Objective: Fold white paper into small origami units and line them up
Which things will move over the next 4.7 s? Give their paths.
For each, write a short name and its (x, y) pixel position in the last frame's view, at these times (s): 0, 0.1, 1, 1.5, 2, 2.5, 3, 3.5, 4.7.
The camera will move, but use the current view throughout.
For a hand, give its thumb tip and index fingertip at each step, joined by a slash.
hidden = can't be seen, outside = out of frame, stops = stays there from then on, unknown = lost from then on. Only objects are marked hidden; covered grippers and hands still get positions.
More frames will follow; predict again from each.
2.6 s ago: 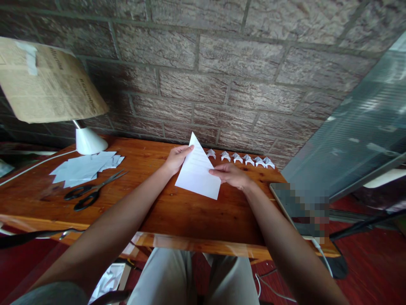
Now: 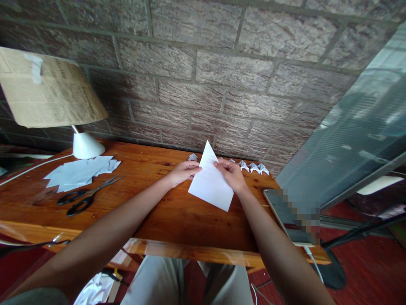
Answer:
folded white paper sheet: (211, 182) (209, 180) (200, 162) (199, 159) (201, 149) (200, 147) (201, 151) (205, 151) (206, 157)
left hand: (203, 169)/(204, 168) (202, 167)/(203, 166) (193, 158)/(193, 154) (191, 157)/(192, 153) (192, 159)/(194, 154) (200, 158)/(201, 157) (198, 157)/(199, 157) (203, 166)/(204, 165) (197, 159)/(197, 156)
right hand: (214, 163)/(210, 161) (214, 164)/(210, 162) (220, 167)/(215, 162) (218, 168)/(214, 163) (222, 158)/(221, 158) (214, 160)/(213, 159) (204, 169)/(202, 168) (206, 167)/(204, 166) (202, 172)/(201, 171)

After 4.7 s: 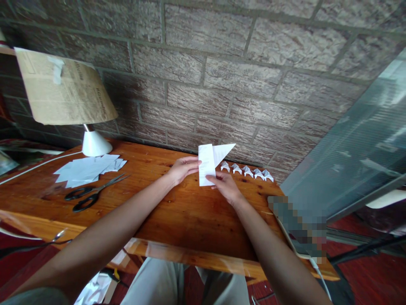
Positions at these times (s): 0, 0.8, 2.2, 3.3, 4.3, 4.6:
folded white paper sheet: (211, 161) (211, 167) (209, 171) (216, 166) (223, 161) (227, 160)
left hand: (202, 163)/(202, 160) (202, 161)/(204, 159) (204, 164)/(204, 165) (208, 173)/(210, 173) (210, 174)/(210, 177) (212, 180)/(213, 176)
right hand: (207, 176)/(205, 176) (207, 175)/(206, 177) (210, 172)/(209, 174) (215, 167)/(214, 169) (218, 166)/(216, 167) (222, 164)/(220, 162)

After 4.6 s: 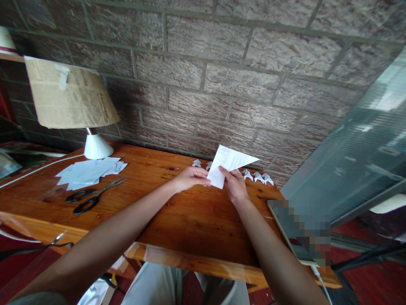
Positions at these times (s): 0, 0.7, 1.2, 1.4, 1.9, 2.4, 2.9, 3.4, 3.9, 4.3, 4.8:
folded white paper sheet: (226, 163) (217, 166) (208, 153) (207, 153) (203, 158) (208, 156) (202, 164) (201, 163) (209, 165) (203, 175) (213, 179)
left hand: (211, 183)/(213, 178) (209, 173)/(211, 174) (204, 162)/(204, 165) (205, 163)/(204, 165) (197, 158)/(196, 156) (207, 171)/(208, 169) (195, 157)/(192, 158) (191, 154)/(191, 157) (204, 168)/(206, 165) (195, 158)/(193, 157) (201, 160)/(204, 170)
right hand: (221, 166)/(220, 165) (213, 171)/(211, 171) (205, 175)/(205, 177) (205, 174)/(205, 177) (202, 178)/(202, 180) (205, 176)/(205, 178) (199, 180)/(199, 183) (199, 181)/(199, 182) (208, 173)/(207, 173) (202, 182)/(200, 181) (219, 172)/(215, 169)

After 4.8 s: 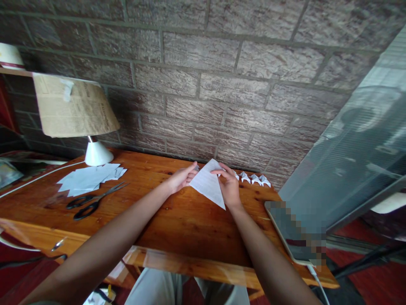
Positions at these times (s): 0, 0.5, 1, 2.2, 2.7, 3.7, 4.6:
folded white paper sheet: (209, 182) (207, 189) (204, 200) (202, 210) (217, 198) (209, 206) (207, 204)
left hand: (197, 164)/(201, 174) (204, 177)/(205, 179) (208, 181)/(208, 183) (211, 184)/(208, 189) (210, 186)/(206, 192) (210, 180)/(209, 182) (210, 187)/(208, 191)
right hand: (215, 175)/(211, 173) (221, 167)/(223, 162) (213, 177)/(212, 176) (212, 177)/(211, 181) (225, 167)/(224, 172) (212, 175)/(211, 177) (215, 174)/(213, 178)

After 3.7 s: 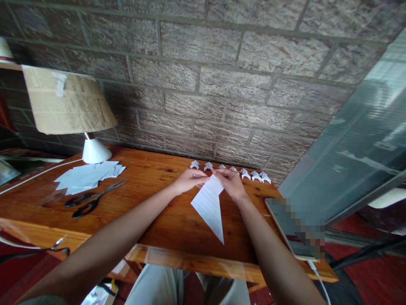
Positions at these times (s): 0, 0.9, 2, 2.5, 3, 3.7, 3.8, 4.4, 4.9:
folded white paper sheet: (210, 203) (208, 202) (217, 183) (220, 181) (222, 180) (207, 193) (206, 194) (206, 194) (205, 199)
left hand: (210, 178)/(210, 180) (210, 185)/(209, 189) (207, 185)/(208, 187) (208, 184)/(206, 185) (206, 181)/(205, 183) (200, 167)/(200, 166) (200, 167)/(200, 166) (202, 170)/(204, 171) (200, 167)/(200, 173)
right hand: (213, 172)/(212, 175) (215, 171)/(214, 176) (218, 170)/(214, 172) (219, 169)/(218, 171) (223, 167)/(221, 169) (204, 180)/(200, 178) (204, 180)/(201, 179) (205, 179)/(201, 179) (202, 183)/(198, 183)

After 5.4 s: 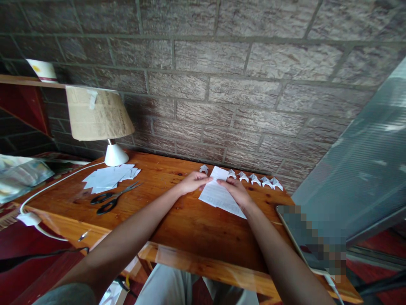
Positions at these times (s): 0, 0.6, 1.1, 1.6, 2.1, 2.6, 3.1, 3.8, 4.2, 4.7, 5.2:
folded white paper sheet: (218, 194) (226, 191) (208, 198) (211, 200) (222, 199) (214, 223) (208, 217) (212, 226) (229, 247) (225, 241) (226, 243)
black-handled scissors: (114, 197) (114, 197) (151, 205) (196, 215) (252, 226) (264, 241) (226, 209) (245, 246) (260, 297) outside outside
left hand: (213, 180)/(204, 188) (168, 194)/(164, 196) unknown
right hand: (218, 180)/(215, 182) (222, 179)/(219, 179) (224, 212)/(214, 203) (221, 224)/(218, 216) (249, 223)/(245, 221) (257, 230)/(253, 237) (223, 199)/(222, 204) (250, 239)/(239, 239) (266, 302)/(257, 294) outside/(247, 304) outside

